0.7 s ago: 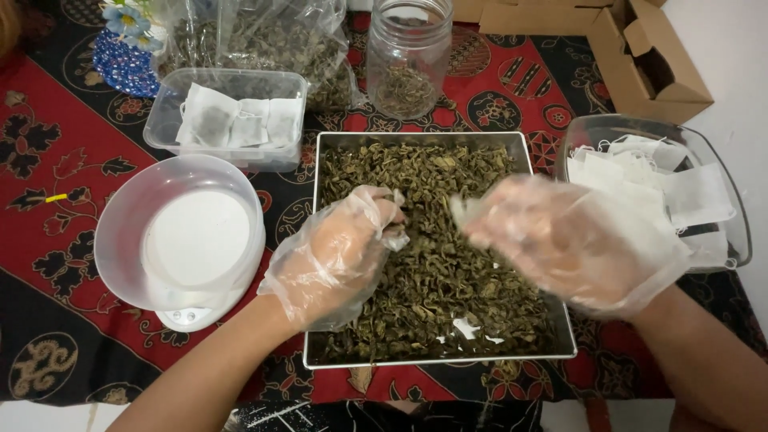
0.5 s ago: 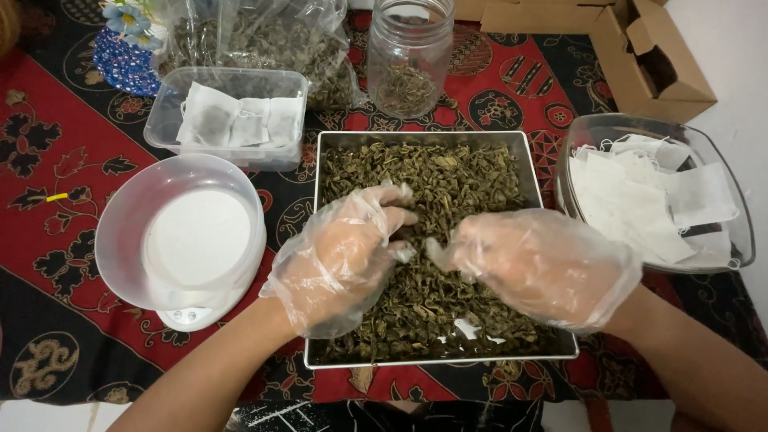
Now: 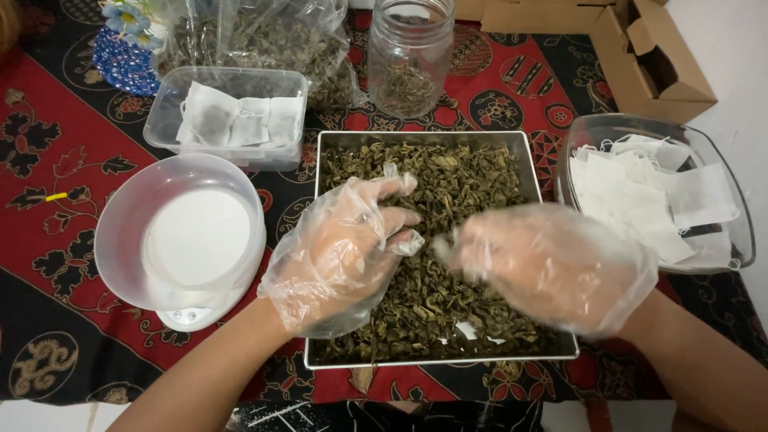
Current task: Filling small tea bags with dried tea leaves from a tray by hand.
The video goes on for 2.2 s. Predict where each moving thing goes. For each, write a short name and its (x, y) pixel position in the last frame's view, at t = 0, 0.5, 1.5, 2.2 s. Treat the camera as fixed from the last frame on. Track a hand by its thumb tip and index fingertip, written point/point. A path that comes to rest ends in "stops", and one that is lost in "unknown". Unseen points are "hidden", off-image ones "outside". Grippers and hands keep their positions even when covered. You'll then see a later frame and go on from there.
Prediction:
small white tea bag: (407, 242) (407, 239) (411, 255) (422, 258)
left hand: (395, 241)/(413, 223) (400, 229)/(413, 203) (410, 250)/(416, 236) (415, 256)/(427, 242)
right hand: (525, 249)/(478, 239) (512, 259)/(456, 257) (522, 229)/(472, 234) (477, 269)/(452, 240)

